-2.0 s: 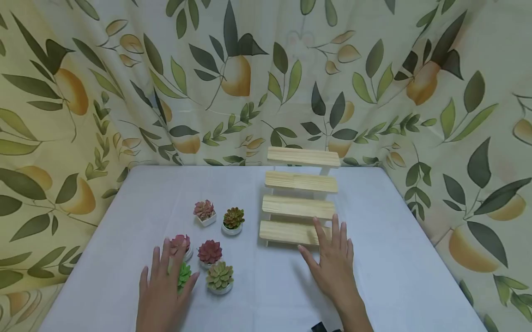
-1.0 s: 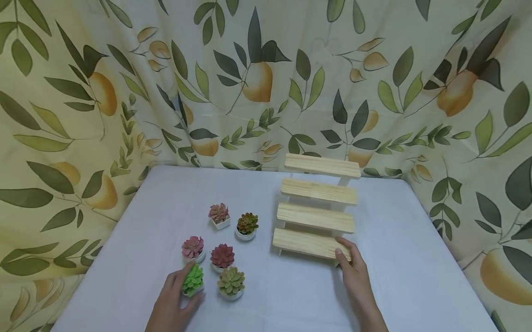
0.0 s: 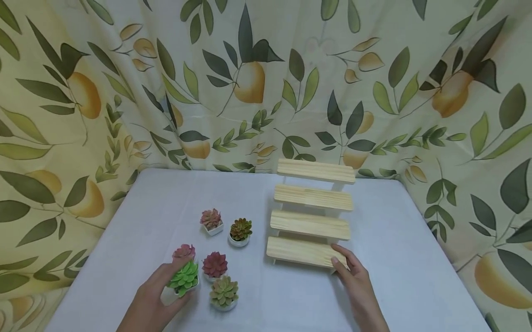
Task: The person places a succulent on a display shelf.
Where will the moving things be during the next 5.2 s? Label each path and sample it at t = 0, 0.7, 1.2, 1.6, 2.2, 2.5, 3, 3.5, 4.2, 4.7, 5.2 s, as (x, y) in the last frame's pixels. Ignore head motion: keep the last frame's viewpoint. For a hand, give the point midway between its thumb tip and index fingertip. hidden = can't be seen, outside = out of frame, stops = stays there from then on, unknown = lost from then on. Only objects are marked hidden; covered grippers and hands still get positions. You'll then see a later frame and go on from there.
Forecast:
bright green succulent in square white pot: (185, 279) (239, 201) (278, 167) (297, 153) stops
left hand: (206, 274) (259, 202) (296, 168) (314, 154) (313, 156) (313, 156) (314, 156) (311, 154) (271, 196) (230, 229) (210, 243)

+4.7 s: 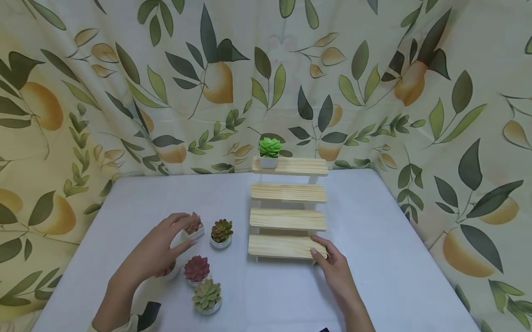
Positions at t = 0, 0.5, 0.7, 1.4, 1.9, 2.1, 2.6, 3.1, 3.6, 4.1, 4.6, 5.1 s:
pink succulent in round white pot: (167, 270) (167, 270) (167, 270) (165, 264) (165, 264) (165, 264) (164, 258) (170, 239) (193, 221) (245, 202) (292, 184) (311, 165)
left hand: (208, 230) (189, 246) (184, 252) (180, 261) (183, 261) (183, 261) (180, 257) (187, 240) (211, 222) (261, 205) (307, 186) (327, 168)

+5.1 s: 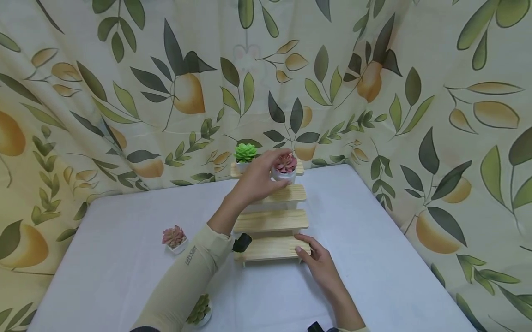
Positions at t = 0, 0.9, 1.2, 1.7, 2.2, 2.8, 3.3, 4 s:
pink succulent in round white pot: (284, 166) (288, 155) stops
left hand: (300, 167) (303, 155) (302, 155) (303, 150) (302, 157) (263, 202) (229, 241) (210, 275)

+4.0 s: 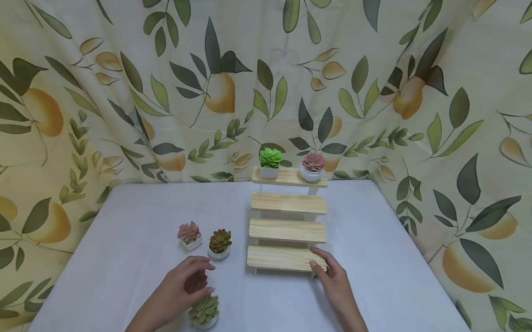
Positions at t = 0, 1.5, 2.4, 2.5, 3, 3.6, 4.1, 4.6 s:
dark red succulent in round white pot: (195, 283) (194, 280) (193, 278) (192, 276) (189, 265) (202, 243) (231, 227) (255, 210)
left hand: (225, 279) (209, 279) (209, 276) (208, 275) (203, 265) (217, 245) (245, 228) (268, 211)

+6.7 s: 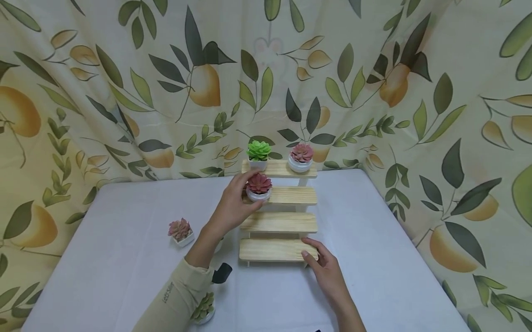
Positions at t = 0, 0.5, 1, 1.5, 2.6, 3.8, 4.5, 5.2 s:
pale green succulent in round white pot: (203, 308) (203, 308) (203, 308) (203, 308) (203, 308) (198, 305) (205, 300) (223, 279)
left hand: (272, 187) (266, 186) (250, 198) (233, 223) (214, 288) (215, 304) (222, 300) (237, 279)

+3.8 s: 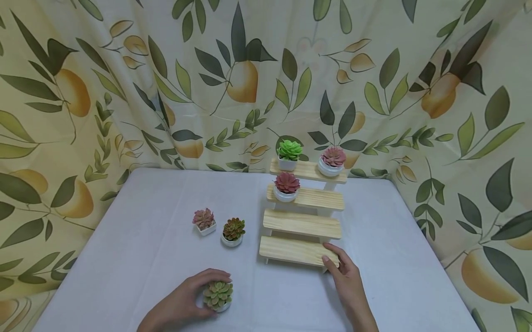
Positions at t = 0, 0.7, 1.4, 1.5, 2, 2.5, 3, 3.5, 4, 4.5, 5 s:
pale green succulent in round white pot: (218, 296) (226, 292) (245, 274) (247, 267) (270, 242) (295, 221) (320, 211) (325, 204) (330, 199) (328, 195) (329, 194)
left hand: (235, 297) (242, 295) (259, 276) (263, 269) (286, 244) (312, 224) (337, 214) (341, 205) (345, 199) (342, 195) (342, 193)

